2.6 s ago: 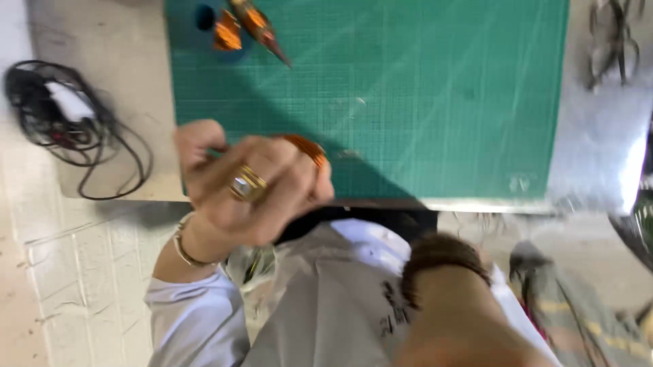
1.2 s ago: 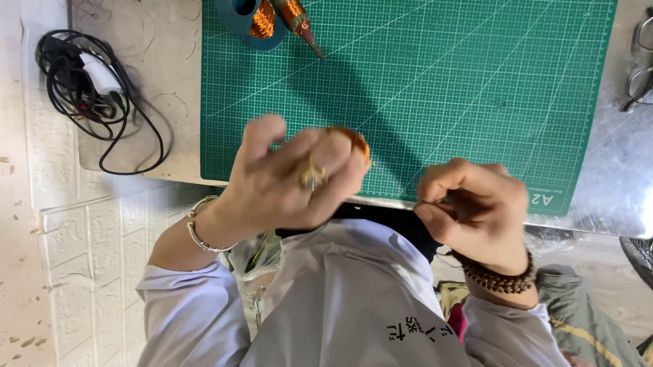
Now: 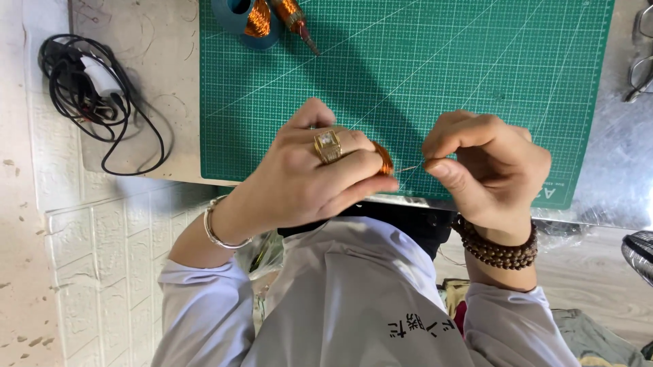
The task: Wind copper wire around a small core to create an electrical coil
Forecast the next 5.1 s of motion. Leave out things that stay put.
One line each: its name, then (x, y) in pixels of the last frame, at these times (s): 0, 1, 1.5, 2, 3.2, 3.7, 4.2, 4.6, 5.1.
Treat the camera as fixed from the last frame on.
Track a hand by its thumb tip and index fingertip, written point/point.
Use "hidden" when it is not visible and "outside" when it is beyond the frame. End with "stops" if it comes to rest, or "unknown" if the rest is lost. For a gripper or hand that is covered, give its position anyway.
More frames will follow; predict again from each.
copper wire coil: (382, 159) (330, 184) (365, 167) (382, 175) (375, 152) (386, 148) (377, 148) stops
left hand: (397, 182)/(372, 171) (359, 189)/(313, 198) (385, 183)/(349, 186) (407, 191)/(376, 188) (409, 159)/(369, 167) (396, 162)/(373, 169) (394, 161)/(360, 170) (383, 150)/(372, 158) (366, 143)/(356, 165)
right hand: (426, 161)/(431, 157) (419, 189)/(417, 178) (408, 196)/(403, 182) (411, 180)/(405, 171) (418, 183)/(420, 141) (407, 139)/(417, 142) (398, 145)/(404, 147) (404, 153)/(407, 155) (407, 153)/(408, 157)

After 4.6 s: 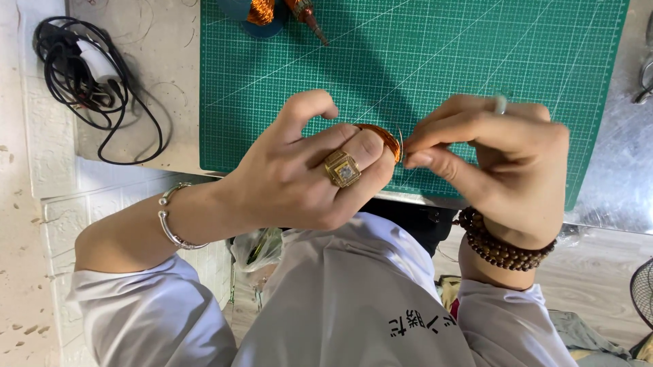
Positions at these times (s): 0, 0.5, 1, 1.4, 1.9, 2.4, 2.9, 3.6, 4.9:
copper wire coil: (384, 140) (380, 142) (379, 157) (376, 145) (353, 135) (247, 21) (257, 173) (329, 138) (357, 161)
left hand: (390, 146)/(377, 154) (372, 139)/(361, 160) (385, 161)/(369, 178) (383, 161)/(363, 163) (352, 127)/(334, 155) (254, 37)/(265, 27) (259, 171)/(264, 169) (326, 145)/(306, 159) (372, 176)/(349, 177)
right hand: (411, 150)/(414, 152) (414, 149)/(415, 154) (436, 170)/(433, 175) (400, 163)/(401, 184) (430, 155)/(419, 161) (420, 161)/(409, 160) (468, 120)/(452, 134) (447, 121)/(436, 130) (410, 179)/(413, 171)

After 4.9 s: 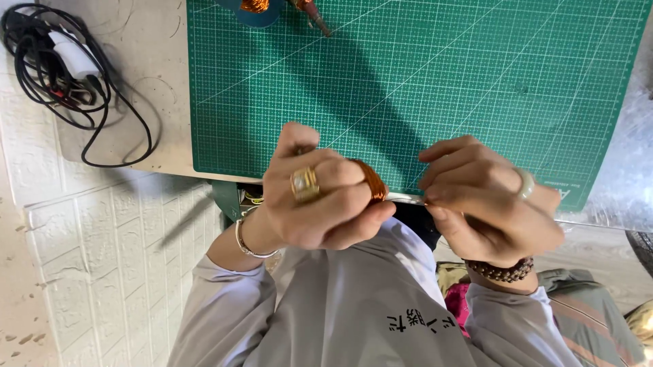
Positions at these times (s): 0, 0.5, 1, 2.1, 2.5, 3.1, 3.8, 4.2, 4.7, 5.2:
copper wire coil: (372, 183) (364, 192) (352, 216) (373, 211) (381, 222) (386, 221) (392, 235) (396, 224) (390, 210) (412, 208)
left hand: (390, 204)/(363, 200) (393, 219)/(356, 215) (373, 223)/(330, 231) (398, 235)/(363, 231) (404, 245)/(362, 238) (412, 246)/(367, 238) (424, 263)/(366, 255) (428, 266)/(378, 244) (423, 245)/(379, 226) (419, 225)/(409, 218)
right hand: (431, 205)/(434, 195) (432, 213)/(442, 197) (403, 230)/(397, 212) (397, 234)/(402, 217) (408, 243)/(398, 220) (428, 264)/(411, 235) (432, 270)/(426, 255) (440, 246)/(429, 240) (433, 227)/(431, 210) (431, 223)/(435, 211)

